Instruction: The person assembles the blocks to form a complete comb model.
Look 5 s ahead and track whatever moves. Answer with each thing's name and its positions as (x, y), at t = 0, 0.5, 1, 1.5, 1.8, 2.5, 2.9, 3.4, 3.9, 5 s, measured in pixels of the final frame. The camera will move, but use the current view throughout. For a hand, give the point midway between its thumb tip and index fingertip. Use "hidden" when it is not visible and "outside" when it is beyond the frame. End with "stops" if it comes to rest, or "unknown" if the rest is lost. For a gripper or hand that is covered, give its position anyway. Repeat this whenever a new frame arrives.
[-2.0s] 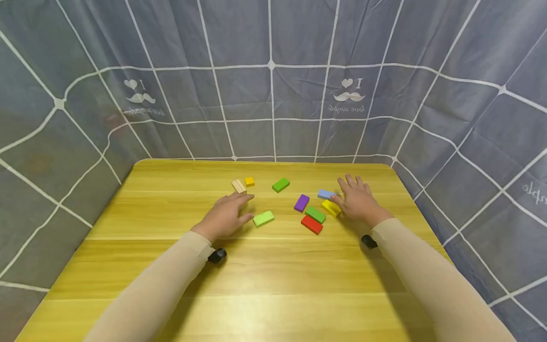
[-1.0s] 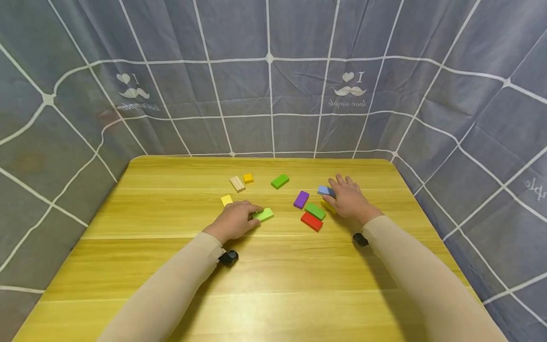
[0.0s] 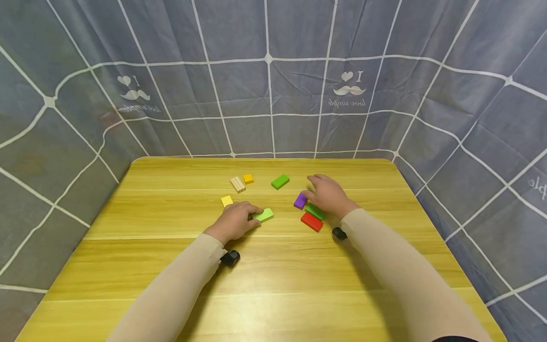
right hand: (303, 185) (280, 180) (277, 180) (280, 180) (283, 178) (284, 175) (283, 174) (283, 173) (283, 173) (313, 181)

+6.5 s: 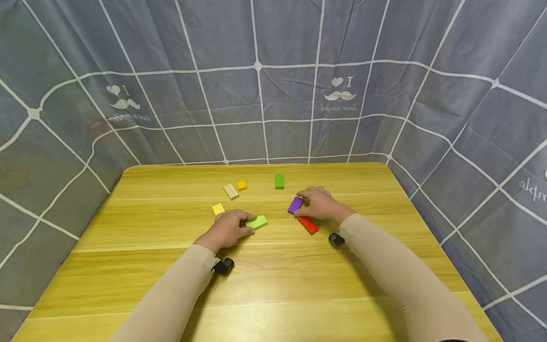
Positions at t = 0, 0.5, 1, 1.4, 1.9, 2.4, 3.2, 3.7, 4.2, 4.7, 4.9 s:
lime green rectangular block: (257, 222) (257, 222) (257, 223) (262, 224) (267, 220) (273, 205) (279, 197) stops
left hand: (253, 224) (252, 224) (252, 227) (259, 224) (265, 221) (270, 204) (276, 197) stops

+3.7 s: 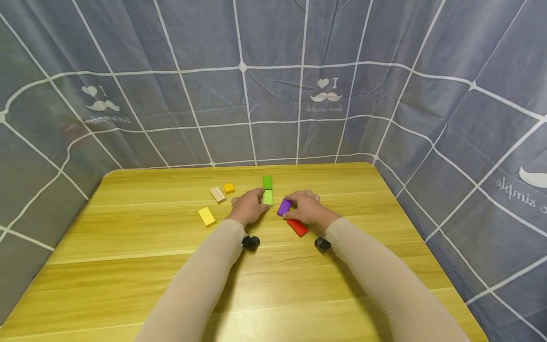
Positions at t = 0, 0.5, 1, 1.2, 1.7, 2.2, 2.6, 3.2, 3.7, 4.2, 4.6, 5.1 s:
purple rectangular block: (284, 207) (284, 207) (284, 207) (284, 207) (284, 205) (284, 205) (285, 206) (285, 206) (284, 207) (284, 207) (276, 214) (272, 217)
left hand: (264, 198) (265, 197) (265, 197) (265, 196) (248, 183) (227, 184) stops

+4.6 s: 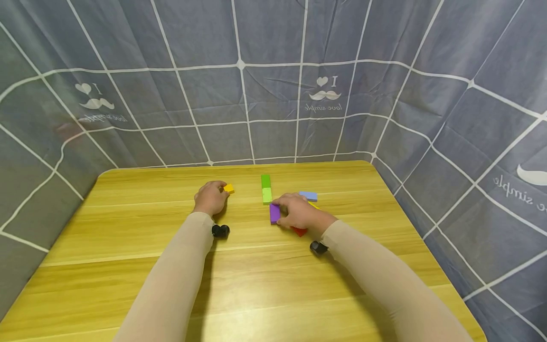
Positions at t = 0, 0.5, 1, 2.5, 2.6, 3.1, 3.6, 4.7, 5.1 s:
right hand: (271, 213) (267, 217) (268, 215) (267, 213) (267, 213) (267, 213) (267, 213) (300, 193) (308, 195)

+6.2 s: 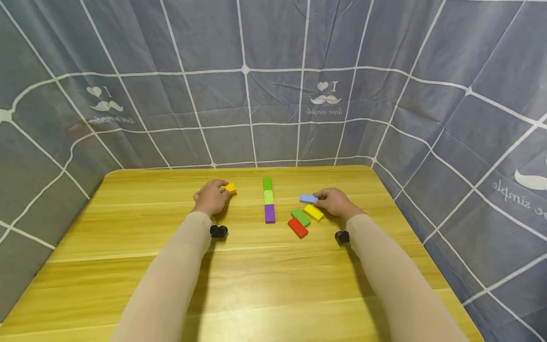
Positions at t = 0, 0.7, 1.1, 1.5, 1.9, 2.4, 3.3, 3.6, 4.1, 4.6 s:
small orange square block: (231, 188) (245, 204) (255, 215) (263, 231) (268, 232) (270, 230) stops
left hand: (226, 187) (241, 205) (251, 216) (259, 231) (264, 233) (267, 231) (267, 229) (266, 229) (267, 228) (262, 226)

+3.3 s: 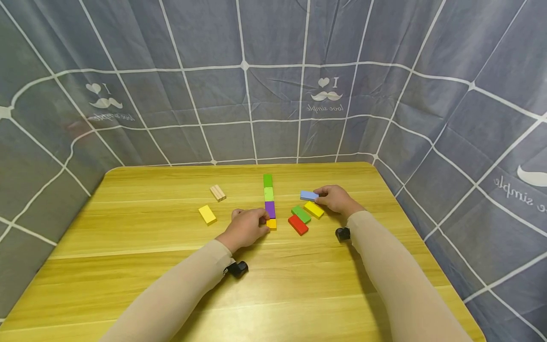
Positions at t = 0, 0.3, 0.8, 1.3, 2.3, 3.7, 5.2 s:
light yellow rectangular block: (207, 215) (207, 215) (207, 215) (207, 215) hidden (207, 213) (227, 223)
left hand: (267, 226) (267, 225) (267, 225) (262, 223) (218, 210) (206, 213) (224, 220)

